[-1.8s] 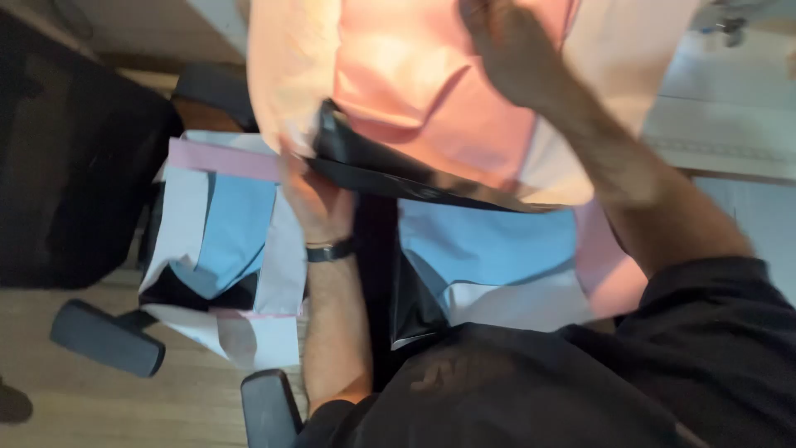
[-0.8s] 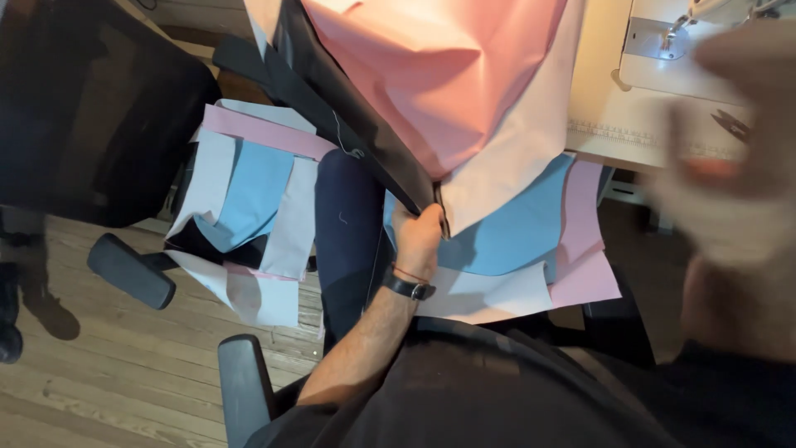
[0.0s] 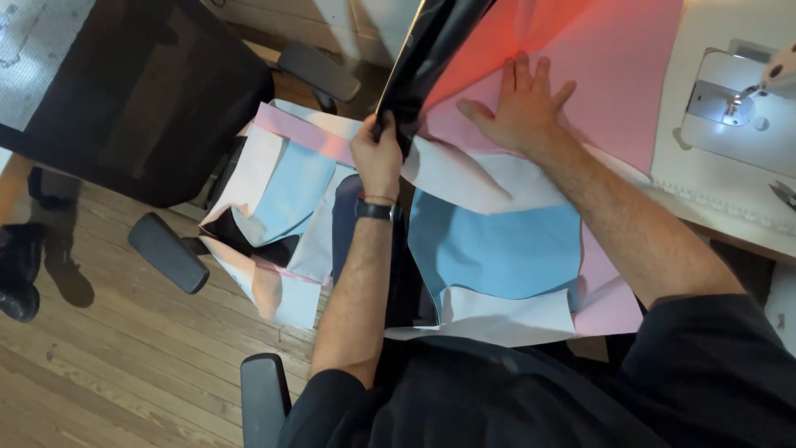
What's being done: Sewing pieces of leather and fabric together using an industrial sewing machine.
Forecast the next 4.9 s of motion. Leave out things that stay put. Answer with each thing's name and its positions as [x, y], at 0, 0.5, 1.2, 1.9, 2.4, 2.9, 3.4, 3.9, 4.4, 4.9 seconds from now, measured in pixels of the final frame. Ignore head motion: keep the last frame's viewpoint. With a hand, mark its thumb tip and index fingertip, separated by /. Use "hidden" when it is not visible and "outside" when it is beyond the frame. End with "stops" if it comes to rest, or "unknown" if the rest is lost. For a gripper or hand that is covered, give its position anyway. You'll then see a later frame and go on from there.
pink, white and black leather cover with rainbow logo: [541, 87] [564, 110] [561, 114] [548, 109] [543, 108] [551, 118] [510, 76] [518, 78] outside [623, 6]
left hand: [391, 114]/[396, 123] [405, 100]/[398, 109] [399, 75]/[385, 107] [409, 94]/[399, 123] [410, 98]/[409, 122] [388, 108]/[381, 89] outside [409, 3]/[434, 44] outside [595, 150]/[625, 131]
right hand: [461, 110]/[511, 59] [475, 150]/[536, 99] [434, 116]/[463, 55] [437, 115]/[453, 51] [436, 115]/[448, 47] [423, 155]/[445, 84] [486, 77]/[517, 18] [482, 90]/[496, 7] [536, 12]/outside [579, 172]/[588, 143]

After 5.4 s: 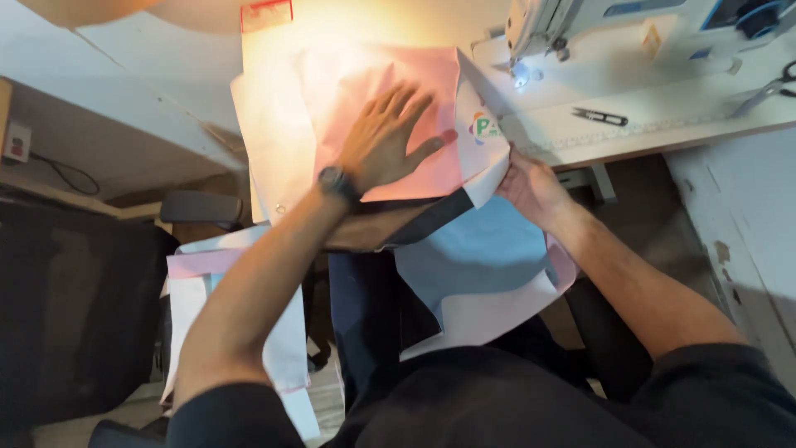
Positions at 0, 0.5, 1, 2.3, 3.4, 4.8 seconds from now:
pink, white and black leather cover with rainbow logo: [379, 131] [386, 133] [367, 132] [364, 95] [349, 108] [364, 126]
left hand: [450, 151]/[439, 101] [427, 197]/[435, 145] [441, 156]/[441, 98] [466, 127]/[419, 62] [434, 82]/[391, 56] [465, 134]/[412, 68]
right hand: [513, 145]/[488, 151] [513, 123]/[509, 121] [492, 84]/[482, 84] [477, 94]/[490, 106] [474, 122]/[479, 150] [527, 91]/[527, 146]

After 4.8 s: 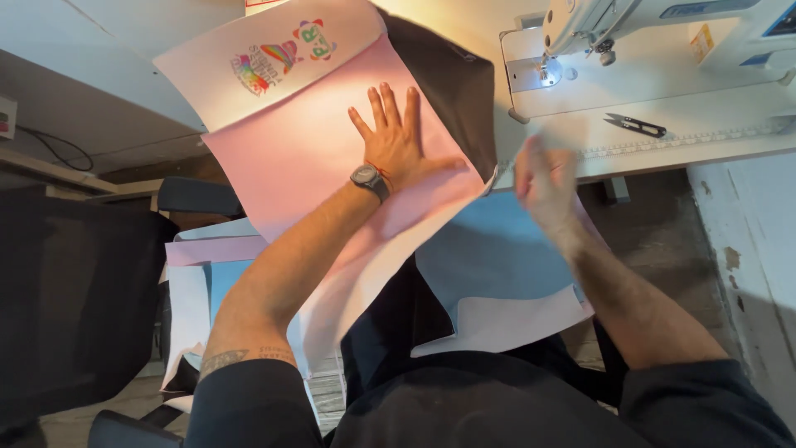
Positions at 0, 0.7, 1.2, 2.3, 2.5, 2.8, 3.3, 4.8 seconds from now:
pink, white and black leather cover with rainbow logo: [348, 162] [325, 154] [331, 158] [300, 172] [310, 161] [311, 143] [344, 71] [344, 71]
blue-lined pink, white and black leather cover: [498, 268] [498, 268] [498, 268] [498, 268] [498, 268] [498, 268] [502, 274] [509, 363]
left hand: [462, 167]/[405, 87] [449, 168]/[435, 104] [457, 183]/[433, 123] [401, 164]/[386, 135] [415, 182]/[391, 115] [391, 191]/[402, 128] [359, 220]/[374, 177] outside/[32, 400]
right hand: [534, 140]/[531, 196] [450, 83]/[442, 41] [473, 74]/[482, 69] [535, 223]/[550, 196] [523, 247]/[536, 216] [533, 241]/[548, 212] [509, 372]/[494, 297] unknown

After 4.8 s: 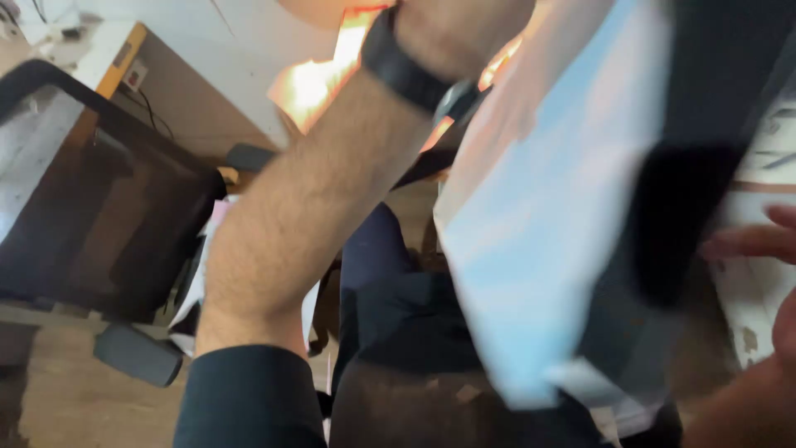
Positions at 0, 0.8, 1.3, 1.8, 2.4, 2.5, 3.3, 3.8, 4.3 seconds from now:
pink, white and black leather cover with rainbow logo: [326, 87] [326, 87] [326, 87] [326, 87] [355, 21] [361, 18] [400, 20] [414, 11] outside
blue-lined pink, white and black leather cover: [585, 212] [427, 8] [431, 109] [421, 111] [427, 104] [430, 104] [438, 111] stops
left hand: outside/[451, 12] outside [317, 163]/[311, 164] [341, 176]/[339, 199] [396, 217]/[373, 171] [394, 219]/[380, 176] [405, 201]/[392, 178] [407, 199]/[395, 172] [403, 196]/[395, 168]

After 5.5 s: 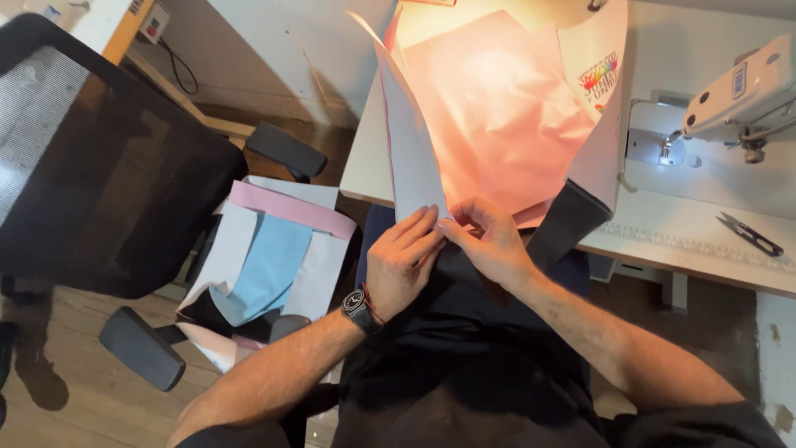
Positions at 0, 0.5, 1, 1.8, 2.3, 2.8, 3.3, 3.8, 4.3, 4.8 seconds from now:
pink, white and black leather cover with rainbow logo: [578, 106] [589, 128] [531, 97] [512, 76] [520, 72] [517, 74] [513, 82] [483, 76] [487, 67] [478, 67]
blue-lined pink, white and black leather cover: [485, 124] [506, 152] [464, 183] [461, 176] [473, 167] [476, 163] [472, 173] [457, 181] [462, 170] [450, 160]
left hand: [440, 241]/[441, 221] [429, 184]/[453, 175] [359, 227]/[353, 210] [432, 289]/[422, 221] [484, 242]/[476, 237] [486, 242]/[486, 217] [377, 239]/[367, 226] [365, 219]/[365, 198] [360, 181]/[363, 171] [356, 169]/[359, 159]
right hand: [445, 225]/[447, 220] [473, 268]/[481, 260] [570, 281]/[580, 274] [592, 253]/[591, 241] [593, 254]/[592, 239] [594, 253]/[593, 244] [600, 255]/[602, 240] [606, 245]/[603, 232] [599, 239]/[600, 230] [489, 223]/[509, 197]

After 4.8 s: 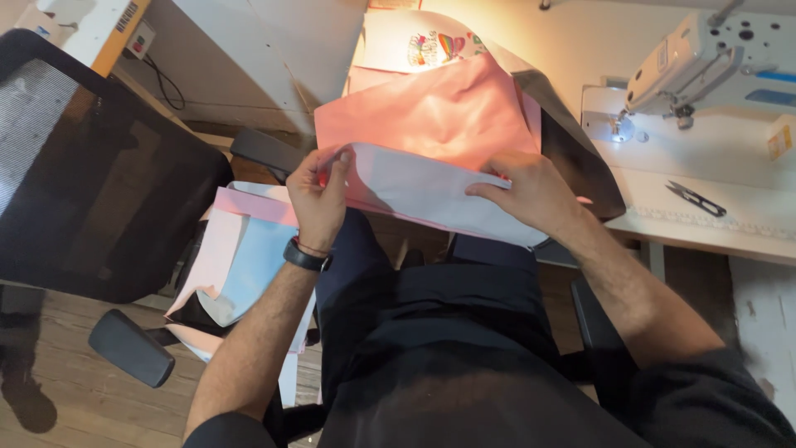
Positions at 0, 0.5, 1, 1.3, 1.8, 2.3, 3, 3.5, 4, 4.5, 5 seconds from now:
pink, white and black leather cover with rainbow logo: [448, 60] [445, 60] [443, 57] [442, 63] [401, 125] hidden hidden hidden hidden hidden hidden
blue-lined pink, white and black leather cover: [429, 143] [429, 146] [424, 146] [426, 148] [392, 210] [222, 220] [222, 335] [239, 322] [244, 319] [310, 308] [424, 419]
left hand: [345, 157]/[347, 149] [345, 162]/[345, 152] [342, 165]/[343, 151] [333, 157]/[334, 143] [213, 125]/[208, 100] outside outside outside outside outside/[6, 282] outside
right hand: [469, 199]/[485, 175] [473, 192]/[473, 185] [476, 184]/[482, 180] [477, 183]/[488, 179] [459, 186]/[472, 183] [394, 255]/[400, 236] [383, 416]/[368, 367] [386, 359]/[387, 330] [389, 320]/[390, 303] [489, 234]/[489, 219] [514, 430]/[542, 418]

